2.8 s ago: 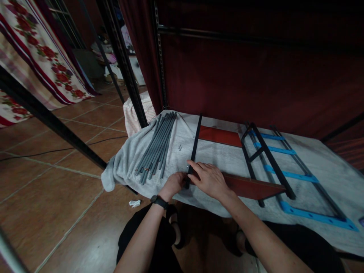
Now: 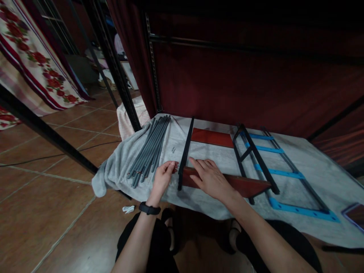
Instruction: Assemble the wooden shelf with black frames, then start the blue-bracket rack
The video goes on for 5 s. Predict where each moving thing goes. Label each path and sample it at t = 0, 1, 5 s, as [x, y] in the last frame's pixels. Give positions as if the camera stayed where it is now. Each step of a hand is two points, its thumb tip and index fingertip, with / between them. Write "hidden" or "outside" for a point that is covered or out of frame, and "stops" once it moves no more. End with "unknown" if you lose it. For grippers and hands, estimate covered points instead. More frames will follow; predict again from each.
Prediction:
black metal side frame: [186, 151] [189, 147] [202, 128]
right hand: [193, 177]/[188, 160] [200, 176]/[197, 167] unknown

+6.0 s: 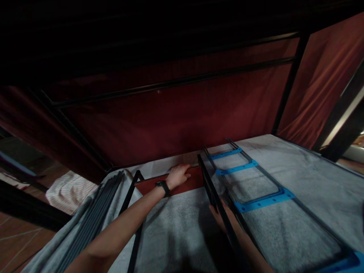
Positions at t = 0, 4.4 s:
left hand: [190, 175]/[190, 169] [197, 173]/[204, 163]

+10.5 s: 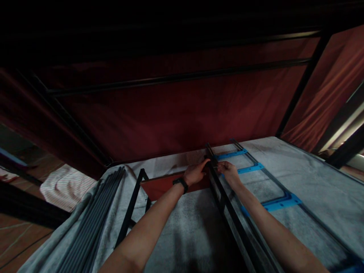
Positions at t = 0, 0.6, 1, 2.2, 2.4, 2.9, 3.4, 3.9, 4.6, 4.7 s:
left hand: [205, 175]/[210, 161] [205, 174]/[208, 168] [206, 175]/[209, 168] [206, 174]/[209, 170] [206, 173]/[210, 168] [206, 173]/[210, 168] [207, 173]/[210, 161] [208, 174]/[213, 164] stops

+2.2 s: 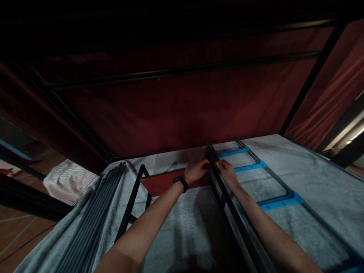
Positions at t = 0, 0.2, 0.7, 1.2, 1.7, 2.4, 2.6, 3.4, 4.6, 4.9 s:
left hand: [207, 171]/[211, 167] [207, 170]/[211, 166] [208, 170]/[211, 165] [208, 171]/[212, 158] [209, 171]/[215, 161] stops

